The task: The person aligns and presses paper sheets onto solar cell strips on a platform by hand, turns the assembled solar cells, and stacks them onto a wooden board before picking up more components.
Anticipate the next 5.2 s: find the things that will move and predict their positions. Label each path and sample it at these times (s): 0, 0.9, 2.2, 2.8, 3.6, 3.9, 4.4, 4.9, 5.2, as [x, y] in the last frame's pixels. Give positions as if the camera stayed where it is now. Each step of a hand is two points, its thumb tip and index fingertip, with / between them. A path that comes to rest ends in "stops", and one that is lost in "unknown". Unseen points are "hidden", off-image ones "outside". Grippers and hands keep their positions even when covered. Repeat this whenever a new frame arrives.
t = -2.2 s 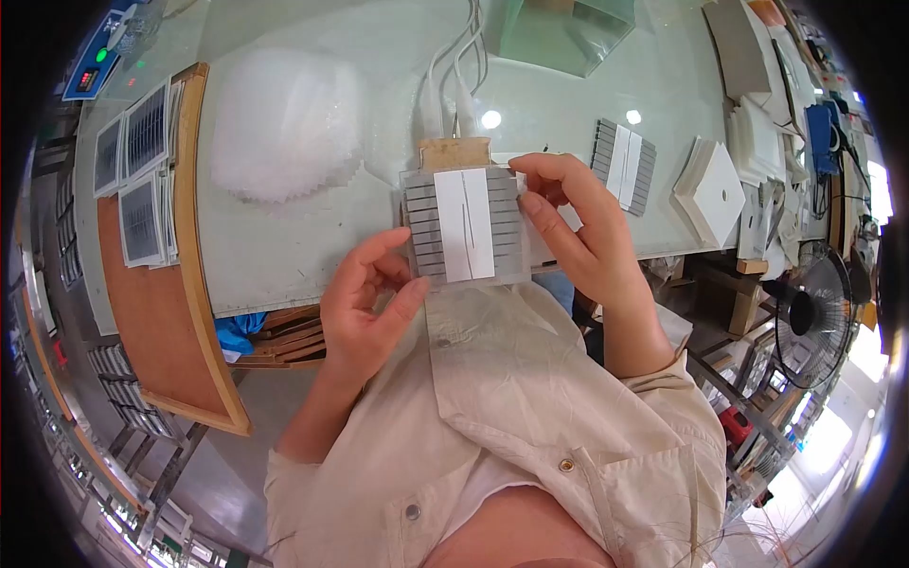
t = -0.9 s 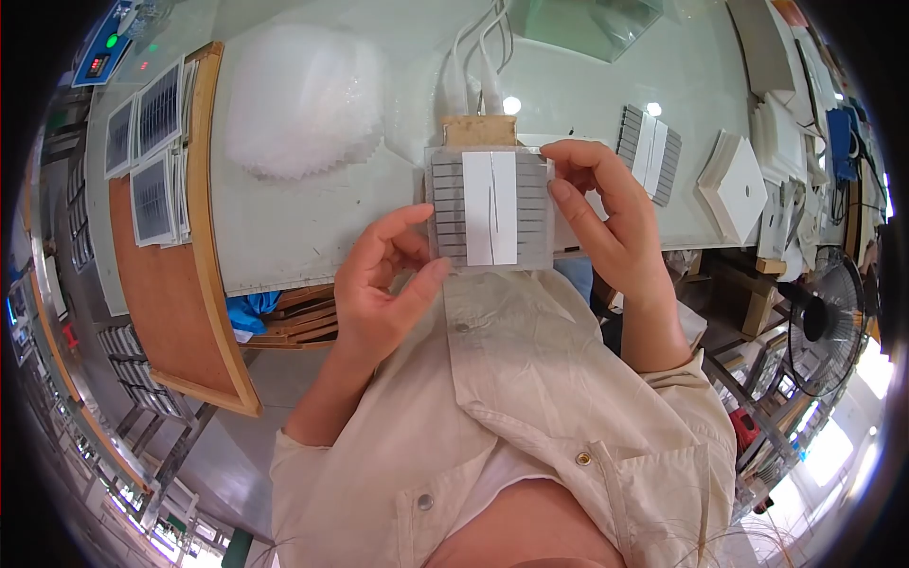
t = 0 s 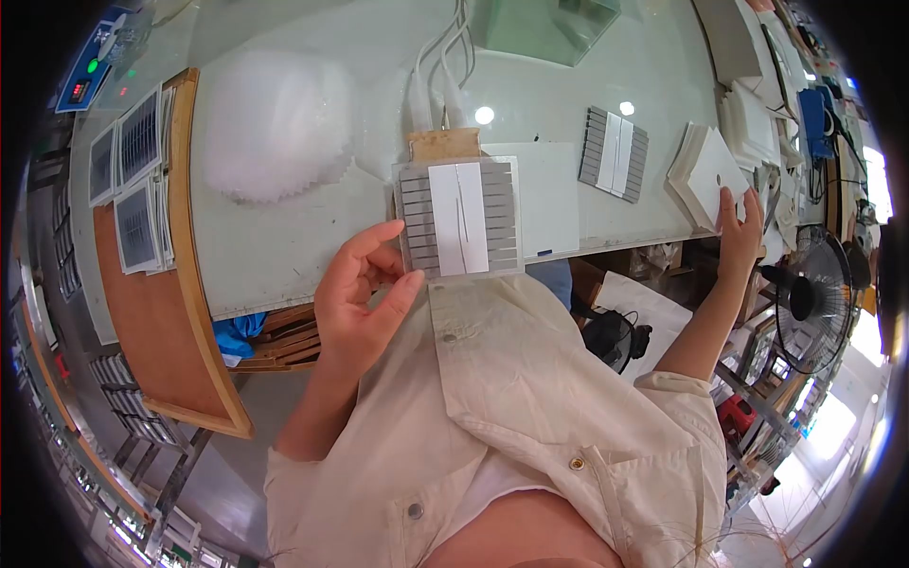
striped solar cell panel: [459, 217] [462, 216] hidden hidden [455, 243] [419, 278] [454, 269] [449, 273] [444, 274]
white square sheet with hole: [714, 179] [716, 178] [463, 242] [455, 220] [425, 247] hidden hidden hidden hidden
left hand: [415, 277]/[398, 222] [415, 277]/[402, 220] [402, 307]/[404, 302] [399, 280]/[395, 271] [448, 291]/[454, 217] [365, 327]/[398, 253] [401, 317]/[426, 242] [411, 326]/[434, 245] [410, 320]/[433, 243]
right hand: [726, 186]/[744, 183] [723, 184]/[757, 183] [528, 177]/[524, 167] [504, 160]/[501, 148] [512, 173]/[487, 131] [491, 244]/[489, 225] [519, 247]/[505, 238] [524, 253]/[512, 249] [526, 251]/[538, 229]

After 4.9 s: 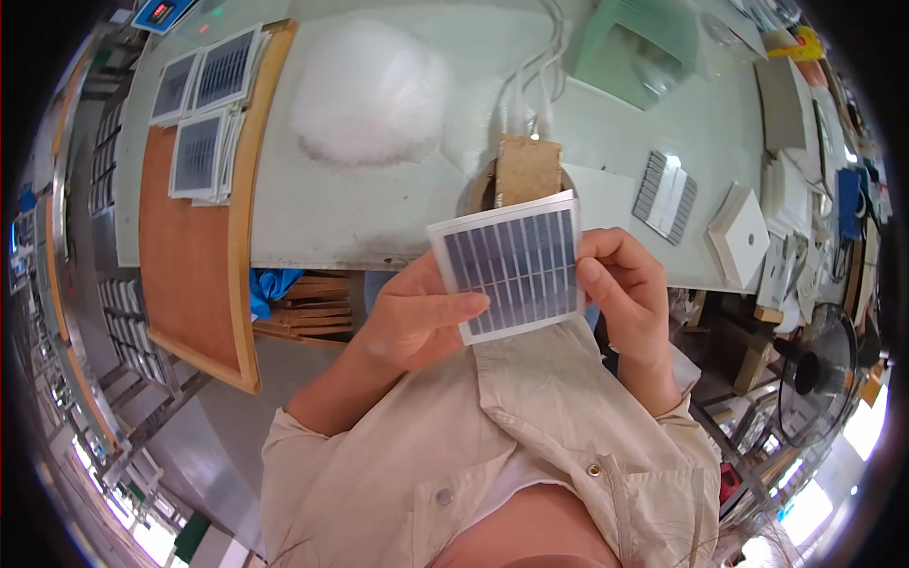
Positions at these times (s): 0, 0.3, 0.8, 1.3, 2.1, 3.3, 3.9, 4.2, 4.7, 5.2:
striped solar cell panel: [510, 268] [505, 268] [525, 238] [380, 219] [191, 158] stops
clear glass square: hidden hidden hidden hidden [730, 34] [527, 205] stops
translucent film sheet: hidden hidden hidden hidden hidden [558, 281] [519, 258] [527, 216] [527, 215] [528, 208]
left hand: [476, 302]/[511, 236] [474, 298]/[508, 234] [489, 247]/[466, 234] [301, 247]/[289, 220] [287, 86]/[280, 81] [467, 317]/[462, 321] [439, 242]/[444, 228] [447, 244]/[454, 225] [467, 254]/[458, 230] [467, 260]/[471, 224]
right hand: [587, 260]/[576, 255] [591, 258]/[603, 241] [578, 232]/[599, 226] [615, 232]/[629, 204] [747, 77]/[729, 62] [593, 280]/[616, 186] [542, 252]/[552, 242] [556, 220]/[564, 212] [553, 215]/[562, 205] [569, 188]/[588, 145]

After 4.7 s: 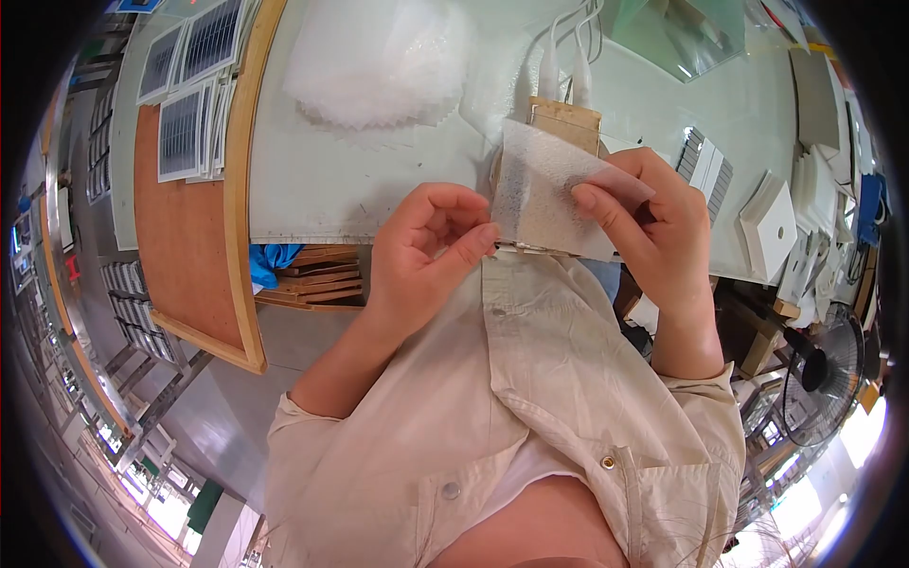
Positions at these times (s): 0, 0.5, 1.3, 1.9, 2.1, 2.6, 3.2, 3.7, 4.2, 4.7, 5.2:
translucent film sheet: [558, 192] [560, 183] [539, 186] [549, 183] [551, 187] [550, 185] [549, 186] [550, 186] [552, 185] hidden hidden
striped solar cell panel: [703, 173] [703, 173] [714, 183] [714, 180] [710, 179] [707, 176] [705, 175] [708, 182] [734, 222] [558, 196] [561, 188]
left hand: [489, 232]/[479, 205] [489, 239]/[494, 198] [475, 229]/[478, 192] [480, 230]/[487, 190] [482, 228]/[490, 188] [484, 230]/[492, 190] [484, 230]/[492, 189] [483, 232]/[490, 190] [483, 232]/[491, 192] [470, 219]/[492, 185] [496, 232]/[494, 187]
right hand: [588, 194]/[599, 182] [607, 165]/[632, 118] [694, 218]/[731, 145] [696, 212]/[727, 129] [694, 213]/[724, 142] [689, 211]/[726, 135] [691, 212]/[722, 149] [689, 216]/[723, 137] [731, 219]/[741, 194] [562, 173]/[555, 124] [564, 173]/[567, 128]

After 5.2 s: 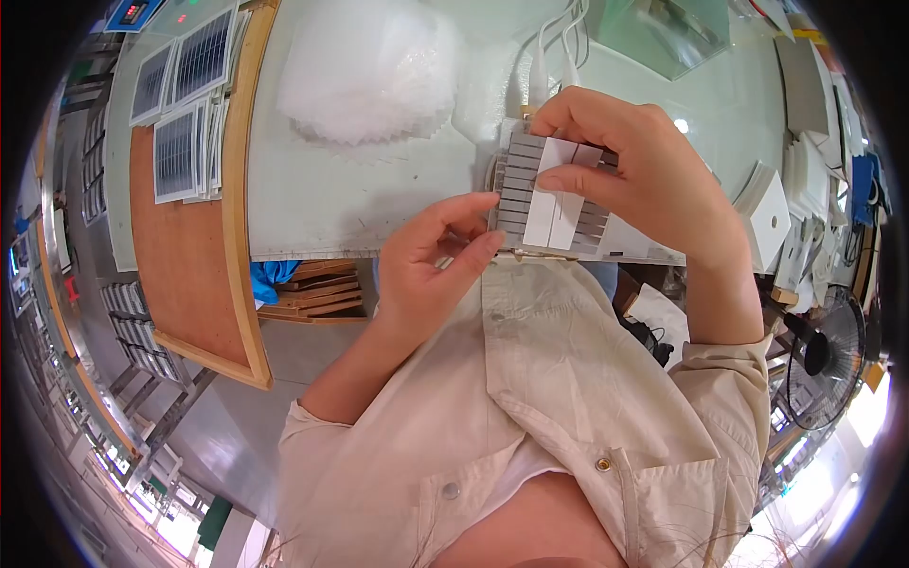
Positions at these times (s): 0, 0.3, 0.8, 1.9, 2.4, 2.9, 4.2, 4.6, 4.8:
white square sheet with hole: [767, 219] [767, 219] [767, 219] [767, 219] [767, 219] [767, 219] [768, 222] [793, 264] [612, 279]
left hand: [494, 240]/[490, 196] [492, 240]/[489, 197] [488, 239]/[481, 198] [495, 239]/[490, 201] [493, 240]/[488, 197] [480, 237]/[472, 200] [470, 227]/[474, 188] [453, 224]/[452, 195] [510, 312]/[512, 295]
right hand: [557, 180]/[559, 135] [590, 159]/[597, 116] [628, 184]/[629, 160] [625, 178]/[625, 152] [625, 164]/[621, 142] [624, 171]/[621, 146] [778, 225]/[799, 219] [820, 275]/[825, 269] [682, 248]/[688, 229]

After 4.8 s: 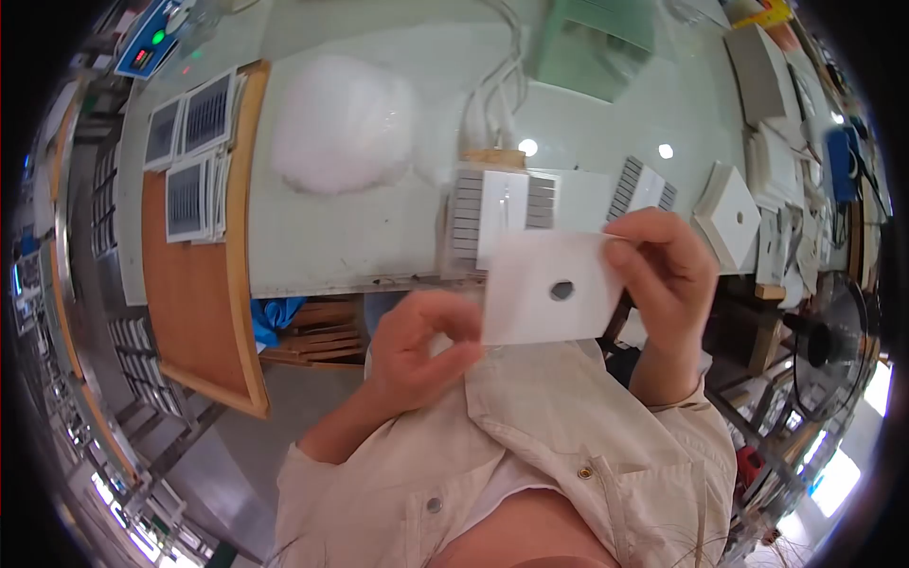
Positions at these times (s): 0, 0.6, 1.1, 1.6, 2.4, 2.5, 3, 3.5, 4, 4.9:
striped solar cell panel: [503, 216] hidden hidden hidden [481, 263] [482, 264] [490, 264] [503, 242] [481, 265] [180, 207]
white square sheet with hole: [555, 288] [503, 221] [503, 220] [503, 223] hidden hidden hidden hidden hidden hidden
left hand: [465, 326]/[465, 311] [444, 263]/[440, 257] [445, 259]/[440, 249] [517, 268]/[537, 209] [389, 234]/[484, 218] [383, 233]/[482, 216] [393, 235]/[489, 218] [451, 266]/[442, 239] [424, 278]/[421, 244] [148, 216]/[141, 207]
right hand: [612, 247]/[613, 228] [548, 177]/[551, 168] [545, 175]/[547, 164] [545, 165]/[541, 149] [551, 243]/[557, 234] [550, 246]/[557, 237] [554, 252]/[562, 239] [555, 245]/[577, 230] [532, 278]/[558, 259] [807, 112]/[817, 121]

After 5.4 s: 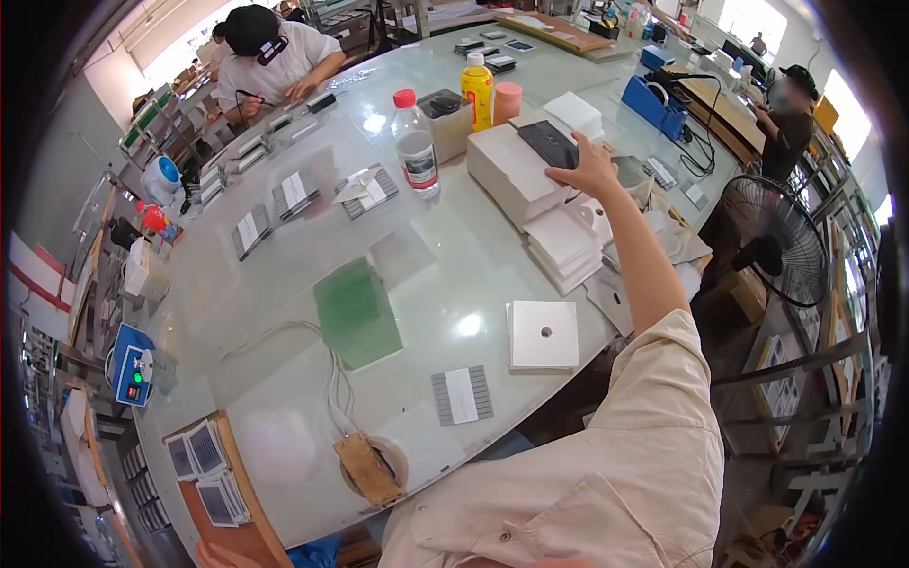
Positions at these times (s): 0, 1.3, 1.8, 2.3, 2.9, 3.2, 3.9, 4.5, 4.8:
clear glass square: hidden hidden [343, 315] [357, 437] [362, 469] stops
translucent film sheet: hidden hidden [270, 449] [253, 447] [360, 518] [368, 508] [371, 472] stops
left hand: [210, 543]/[204, 543] [293, 462]/[262, 447] [273, 465]/[265, 450] [221, 435]/[226, 430] [329, 509]/[334, 504] [334, 503]/[340, 498] [354, 496]/[356, 490] [353, 494]/[356, 489] [363, 499]/[356, 490]
right hand: [549, 172]/[576, 133] [421, 418]/[407, 386] [359, 317]/[356, 311] [346, 415]/[336, 415] [360, 452]/[339, 439] [367, 496]/[366, 487] [370, 460]/[371, 452] stops

